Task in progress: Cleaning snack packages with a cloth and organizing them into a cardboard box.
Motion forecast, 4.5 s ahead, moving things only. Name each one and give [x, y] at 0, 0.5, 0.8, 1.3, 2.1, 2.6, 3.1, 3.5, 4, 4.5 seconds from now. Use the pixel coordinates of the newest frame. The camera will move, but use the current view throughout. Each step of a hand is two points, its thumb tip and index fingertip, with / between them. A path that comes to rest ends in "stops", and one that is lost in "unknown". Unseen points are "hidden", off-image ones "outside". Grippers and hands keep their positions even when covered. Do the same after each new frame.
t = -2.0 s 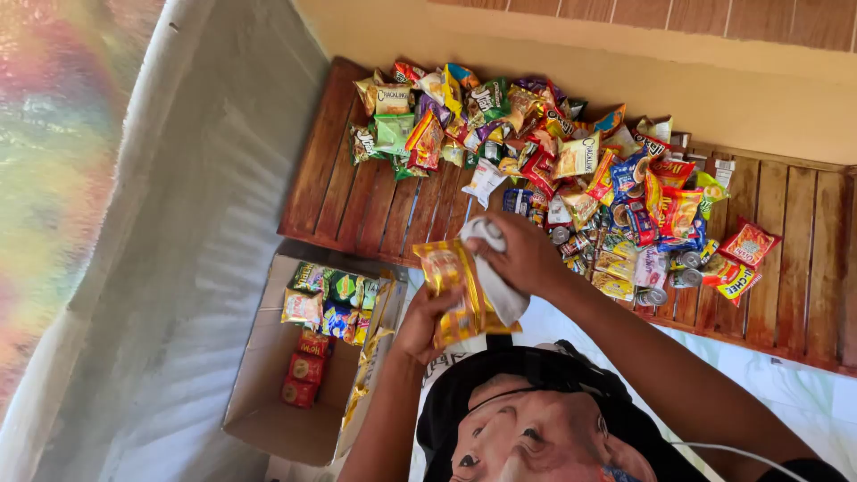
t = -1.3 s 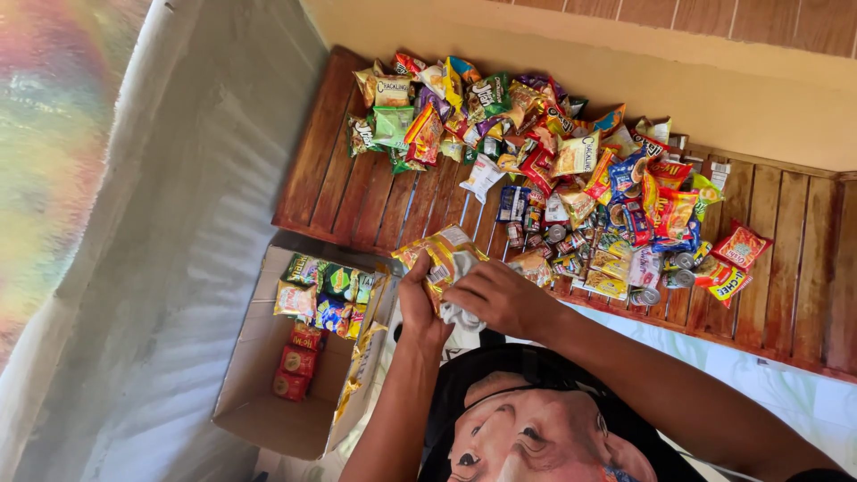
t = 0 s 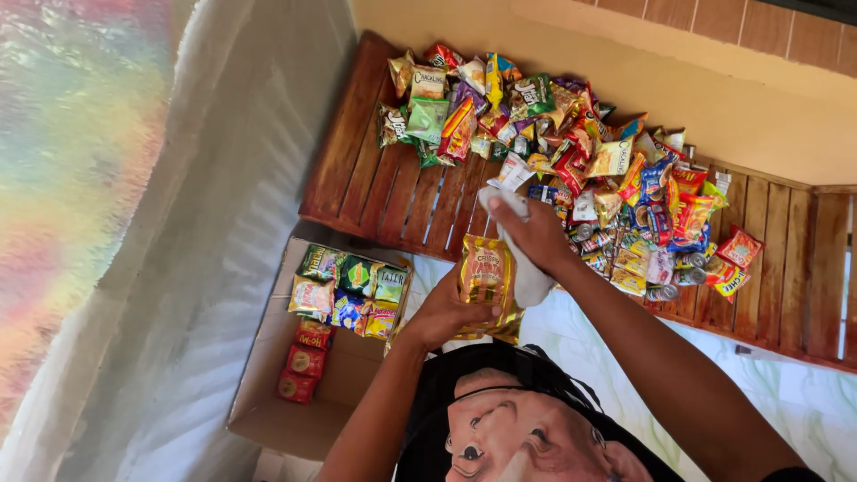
gold Crispy Patata snack bag: [487, 284] [480, 312] [476, 288] [438, 244] [434, 235] [466, 270] [457, 240] [444, 231] [443, 251] [473, 319]
light grey cleaning cloth: [520, 248] [485, 262] [507, 236] [452, 253] [469, 275] [463, 239] [494, 244] [458, 256] [446, 294] [444, 260]
left hand: [497, 312]/[496, 265] [484, 320]/[487, 276] [480, 290]/[485, 267] [430, 240]/[450, 228] [418, 232]/[430, 220] [460, 248]/[475, 236] [425, 231]/[448, 227] [440, 230]/[449, 222] [400, 244]/[437, 227] [484, 299]/[481, 264]
right hand: [495, 207]/[508, 222] [466, 262]/[473, 231] [495, 217]/[507, 214] [459, 285]/[459, 244] [472, 263]/[482, 262] [466, 238]/[470, 209] [481, 252]/[490, 218] [486, 293]/[460, 256] [473, 301]/[460, 273] [452, 284]/[449, 233]

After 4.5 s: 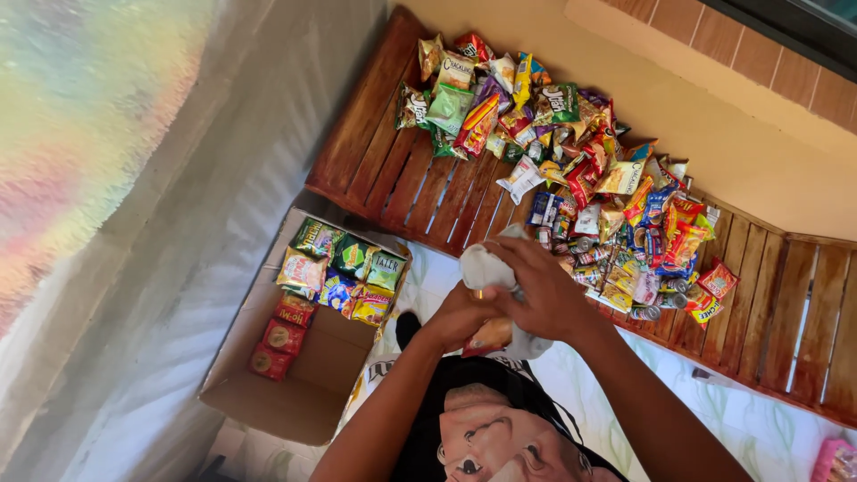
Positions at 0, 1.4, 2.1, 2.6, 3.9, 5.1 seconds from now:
gold Crispy Patata snack bag: [489, 328] [490, 288] [478, 279] [455, 310] [386, 328] [348, 279]
light grey cleaning cloth: [495, 274] [501, 316] [486, 330] [513, 298] [503, 239] [503, 239]
left hand: [503, 309]/[502, 272] [480, 269]/[509, 280] [470, 262]/[495, 264] [441, 283]/[443, 277] [354, 328]/[358, 325] [336, 275]/[335, 284]
right hand: [485, 295]/[489, 243] [505, 324]/[512, 299] [505, 332]/[493, 306] [501, 290]/[515, 269] [388, 295]/[390, 295] [368, 277]/[379, 266]

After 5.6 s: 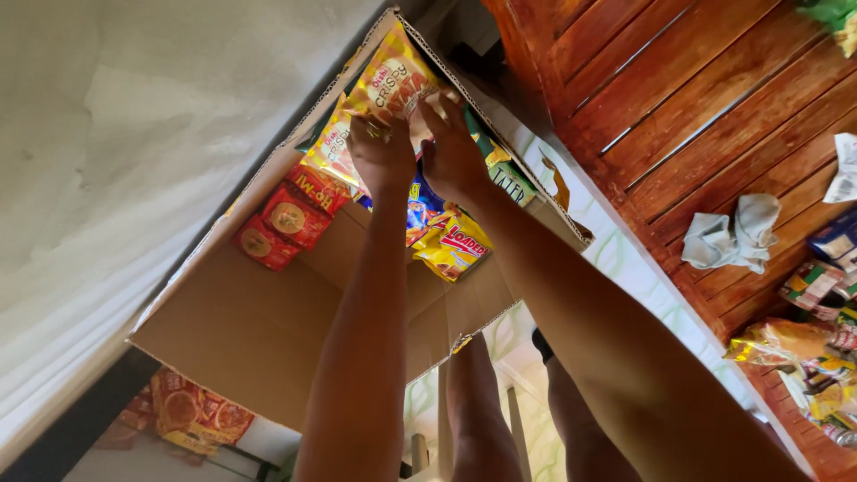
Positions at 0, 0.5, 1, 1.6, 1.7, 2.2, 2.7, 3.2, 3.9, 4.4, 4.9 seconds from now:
gold Crispy Patata snack bag: [398, 88] [404, 91] [405, 95] [447, 134] stops
light grey cleaning cloth: [731, 237] [731, 237] [731, 237] [731, 237] [731, 237] [731, 237] [731, 237] [731, 237] [731, 237] [720, 271] [666, 380]
white Loaded snack bag: [844, 169] [844, 169] [844, 169] [844, 169] [844, 169] [844, 169] [845, 204] [797, 314] [641, 348] [618, 327] [624, 317]
left hand: [399, 119]/[375, 115] [385, 131]/[375, 85] [350, 170]/[324, 158] [426, 211]/[412, 197] [489, 249]/[483, 231] [809, 267]/[815, 240] [840, 247]/outside [823, 327]/[816, 289] [610, 295]/[604, 283] [628, 344]/[617, 316] [602, 333]/[598, 303]
right hand: [425, 145]/[425, 101] [415, 151]/[399, 108] [416, 165]/[398, 122] [470, 253]/[463, 237] [501, 285]/[494, 270] [791, 268]/[821, 260] [843, 237]/[829, 239] [849, 322]/[829, 321] [675, 341]/[666, 339] [692, 292]/[726, 253] [658, 387]/[681, 346]

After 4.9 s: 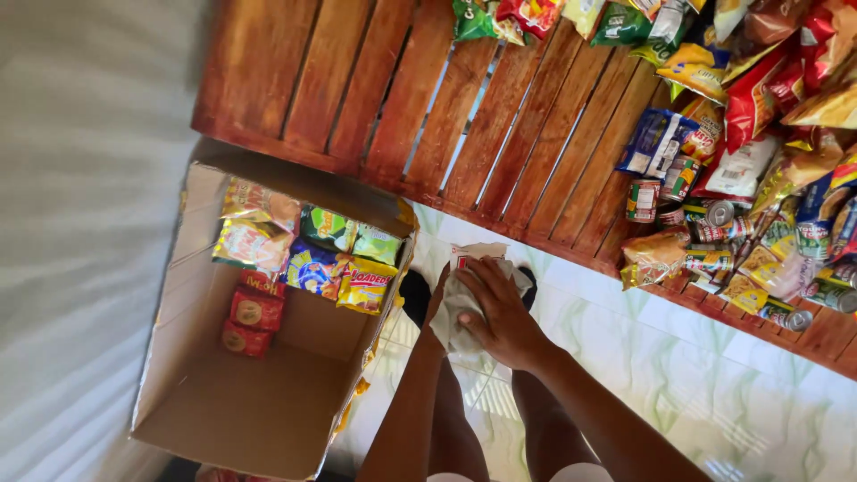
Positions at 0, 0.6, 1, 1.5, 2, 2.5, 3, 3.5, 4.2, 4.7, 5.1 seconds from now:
light grey cleaning cloth: [469, 305] [519, 334] [745, 391] outside outside outside outside outside outside outside outside
white Loaded snack bag: [478, 265] [505, 344] [624, 416] [670, 434] [626, 376] [613, 356] outside [642, 469] [622, 429] [687, 461] [677, 432]
left hand: [457, 288]/[453, 264] [528, 382]/[506, 315] outside/[653, 436] outside outside [670, 481]/[749, 452] outside outside outside outside outside
right hand: [461, 314]/[459, 274] [515, 368]/[516, 306] outside/[761, 392] outside outside outside unknown

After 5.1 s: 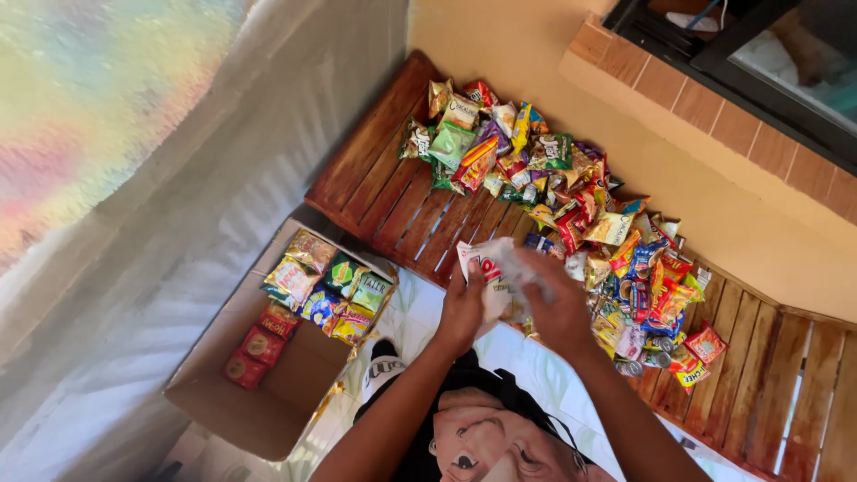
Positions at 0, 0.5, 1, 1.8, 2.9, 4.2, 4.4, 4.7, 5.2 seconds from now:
light grey cleaning cloth: [520, 272] [522, 327] [492, 322] [507, 259] [503, 251] [528, 265] [498, 274] [525, 287] [530, 300]
white Loaded snack bag: [487, 276] [505, 272] [475, 271] [485, 272] [494, 289] [500, 319] [499, 323] [498, 323] [495, 329]
left hand: [473, 269]/[482, 256] [475, 258]/[495, 251] [456, 252]/[471, 249] [487, 273]/[485, 248] [516, 308]/[497, 275] [505, 340]/[510, 307] [506, 335]/[506, 301] [507, 342]/[504, 298] [503, 353]/[507, 318]
right hand: [526, 280]/[522, 256] [524, 295]/[523, 269] [503, 337]/[488, 317] [496, 255]/[515, 237] [512, 246]/[510, 233] [542, 262]/[526, 259] [507, 291]/[497, 282] [523, 295]/[515, 292] [513, 325]/[504, 290]

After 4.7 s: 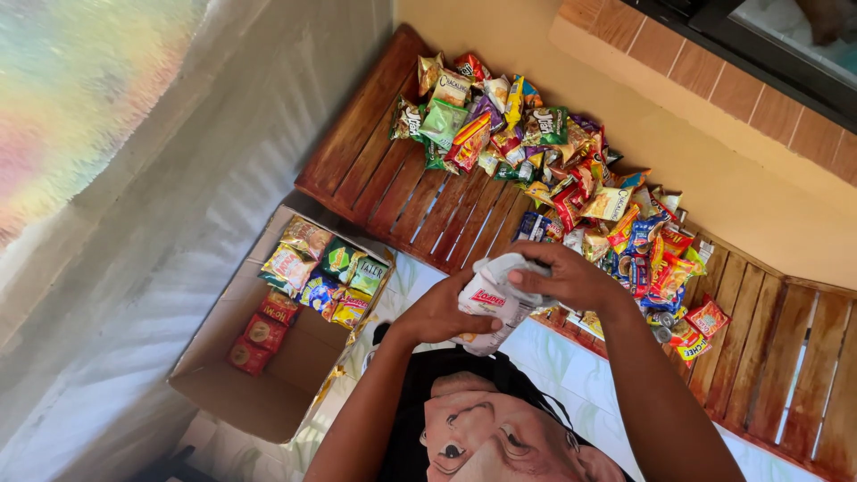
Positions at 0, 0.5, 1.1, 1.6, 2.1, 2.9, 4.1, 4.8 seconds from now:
light grey cleaning cloth: [516, 272] [518, 286] [514, 261] [472, 313] [477, 267] [507, 293] [508, 274] [508, 274]
white Loaded snack bag: [490, 308] [487, 314] [472, 279] [464, 270] [461, 254] [492, 286] [446, 275] [347, 309]
left hand: [498, 328]/[496, 282] [496, 339]/[500, 302] [470, 259]/[477, 254] [454, 254]/[480, 253] [471, 268]/[464, 246] [486, 270]/[489, 272] [429, 286]/[431, 283] [349, 325]/[338, 321]
right hand: [514, 279]/[507, 275] [505, 310]/[495, 274] [512, 278]/[509, 251] [503, 311]/[470, 299] [483, 289]/[485, 251] [507, 256]/[511, 261] [459, 249]/[452, 253] [340, 286]/[346, 291]

